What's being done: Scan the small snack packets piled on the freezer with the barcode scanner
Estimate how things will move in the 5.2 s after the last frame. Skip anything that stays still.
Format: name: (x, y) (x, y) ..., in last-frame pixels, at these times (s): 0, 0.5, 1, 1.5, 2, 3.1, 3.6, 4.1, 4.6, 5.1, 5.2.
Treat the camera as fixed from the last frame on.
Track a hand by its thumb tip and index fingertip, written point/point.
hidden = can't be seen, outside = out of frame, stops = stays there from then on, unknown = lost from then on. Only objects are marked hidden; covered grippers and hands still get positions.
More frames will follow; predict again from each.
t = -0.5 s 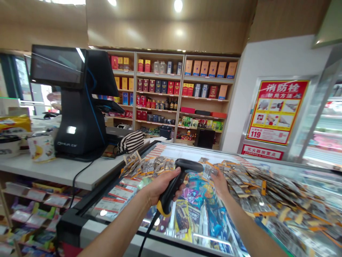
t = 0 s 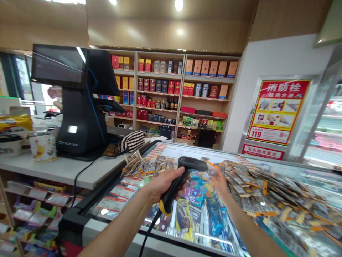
black and yellow barcode scanner: (178, 181) (134, 173) (145, 175) (155, 177) (158, 179) (178, 182) (164, 170) (136, 175) (150, 180) (162, 183) (162, 183)
small clear and orange snack packet: (211, 171) (182, 165) hidden hidden hidden hidden hidden hidden hidden hidden hidden
small clear and orange snack packet: (205, 160) (205, 160) (205, 160) (192, 171) (200, 169) (213, 170) (207, 171) (171, 163) hidden hidden hidden
left hand: (182, 168)/(189, 179) (140, 161)/(144, 170) (150, 164)/(153, 174) (158, 165)/(162, 174) (161, 165)/(168, 173) (183, 166)/(188, 178) (168, 157)/(172, 167) (142, 163)/(143, 174) (156, 168)/(159, 177) (166, 169)/(169, 181) (167, 169)/(170, 179)
right hand: (210, 175)/(211, 170) (180, 164)/(184, 160) (189, 158)/(193, 155) (195, 175)/(195, 177) (203, 171)/(203, 171) (215, 173)/(216, 168) (209, 173)/(210, 168) (175, 165)/(173, 160) (226, 166)/(227, 161) (244, 177)/(244, 175) (241, 170)/(240, 168)

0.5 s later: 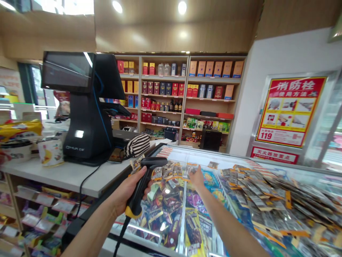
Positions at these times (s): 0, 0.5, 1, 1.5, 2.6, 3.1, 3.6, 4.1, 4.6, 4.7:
black and yellow barcode scanner: (142, 183) (153, 184) (164, 186) (168, 189) (192, 195) (174, 179) (144, 185) (159, 190) (172, 194) (173, 194)
small clear and orange snack packet: (213, 165) (213, 165) (202, 178) (211, 175) (226, 177) (218, 177) (179, 168) hidden hidden hidden
left hand: (148, 169)/(152, 179) (158, 171)/(161, 182) (167, 173)/(171, 183) (172, 174)/(179, 183) (196, 176)/(203, 189) (178, 165)/(182, 175) (150, 171)/(152, 183) (166, 176)/(168, 186) (177, 178)/(180, 191) (178, 178)/(181, 190)
right hand: (188, 169)/(192, 164) (197, 163)/(201, 159) (205, 182)/(205, 184) (214, 178)/(214, 177) (228, 180)/(229, 174) (220, 180)/(221, 174) (183, 170)/(181, 164) (239, 172)/(240, 166) (262, 185)/(261, 182) (258, 177)/(256, 175)

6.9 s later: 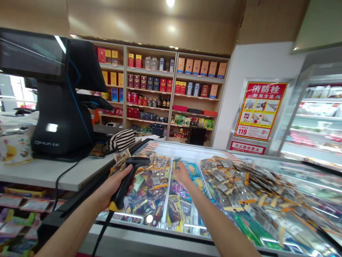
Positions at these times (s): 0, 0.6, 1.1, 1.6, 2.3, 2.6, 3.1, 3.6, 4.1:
black and yellow barcode scanner: (127, 181) (154, 183) (166, 182) (164, 180) (160, 179) (159, 181) (124, 181) (129, 185) (132, 190)
small clear and orange snack packet: hidden (218, 165) (198, 163) (199, 164) (200, 169) (201, 169) (174, 173) hidden hidden
left hand: (134, 168)/(135, 177) (159, 168)/(163, 178) (171, 167)/(176, 177) (170, 164)/(176, 174) (165, 164)/(174, 175) (164, 167)/(169, 179) (131, 164)/(133, 176) (136, 172)/(139, 179) (143, 174)/(144, 188)
right hand: (174, 170)/(177, 163) (218, 169)/(219, 169) (200, 167)/(202, 166) (200, 168)/(202, 168) (201, 168)/(202, 166) (204, 167)/(204, 164) (179, 169)/(177, 167) (192, 172)/(193, 169) (220, 176)/(223, 173)

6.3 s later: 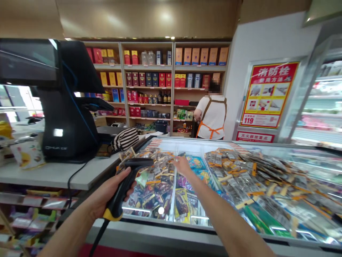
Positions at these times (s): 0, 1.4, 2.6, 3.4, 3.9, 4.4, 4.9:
black and yellow barcode scanner: (125, 186) (136, 190) (116, 190) (143, 189) (150, 183) (136, 187) (137, 188)
small clear and orange snack packet: hidden (194, 166) (165, 163) hidden hidden hidden hidden
small clear and orange snack packet: hidden hidden hidden hidden (210, 166) (194, 177) (195, 181)
left hand: (132, 171)/(136, 180) (144, 172)/(149, 184) (124, 173)/(128, 186) (151, 174)/(152, 188) (158, 167)/(162, 179) (143, 170)/(150, 179) (144, 171)/(147, 183)
right hand: (174, 161)/(175, 159) (197, 167)/(197, 167) (167, 162)/(173, 159) (224, 180)/(227, 170) (211, 169)/(210, 163) (197, 171)/(197, 169) (200, 184)/(200, 177)

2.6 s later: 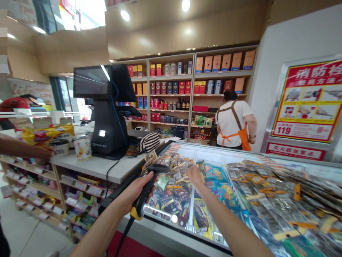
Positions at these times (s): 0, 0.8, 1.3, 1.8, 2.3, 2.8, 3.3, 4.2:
black and yellow barcode scanner: (147, 186) (169, 190) (177, 185) (164, 187) (165, 187) (183, 187) (191, 188) (163, 179)
small clear and orange snack packet: hidden hidden (237, 178) (216, 187) (218, 192) (235, 172) (227, 173) (215, 174)
left hand: (154, 172)/(156, 185) (177, 176)/(177, 190) (184, 171)/(187, 183) (171, 171)/(176, 181) (172, 173)/(174, 185) (189, 172)/(193, 187) (196, 175)/(200, 187) (169, 167)/(173, 176)
right hand: (188, 168)/(193, 165) (254, 197)/(258, 186) (238, 182)/(236, 175) (220, 181)/(220, 179) (224, 197)/(223, 188) (235, 178)/(232, 174) (228, 177)/(226, 173) (216, 174)/(216, 166)

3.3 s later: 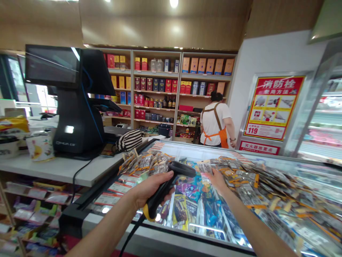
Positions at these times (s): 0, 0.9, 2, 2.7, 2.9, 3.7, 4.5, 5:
black and yellow barcode scanner: (167, 186) (139, 178) (209, 176) (244, 180) (245, 183) (230, 186) (227, 177) (243, 180)
small clear and orange snack packet: (205, 169) (194, 170) hidden hidden hidden hidden hidden hidden
small clear and orange snack packet: hidden hidden hidden (213, 166) (211, 166) (180, 162) (167, 160) hidden
left hand: (173, 172)/(175, 184) (146, 166)/(151, 175) (210, 174)/(206, 166) (215, 170)/(208, 165) (208, 167)/(206, 167) (179, 162)/(177, 163) (176, 169)/(172, 158) (183, 163)/(179, 152)
right hand: (205, 172)/(204, 169) (195, 170)/(195, 163) (213, 170)/(205, 169) (243, 171)/(235, 173) (243, 173)/(235, 175) (226, 171)/(220, 180) (224, 171)/(219, 172) (238, 170)/(234, 174)

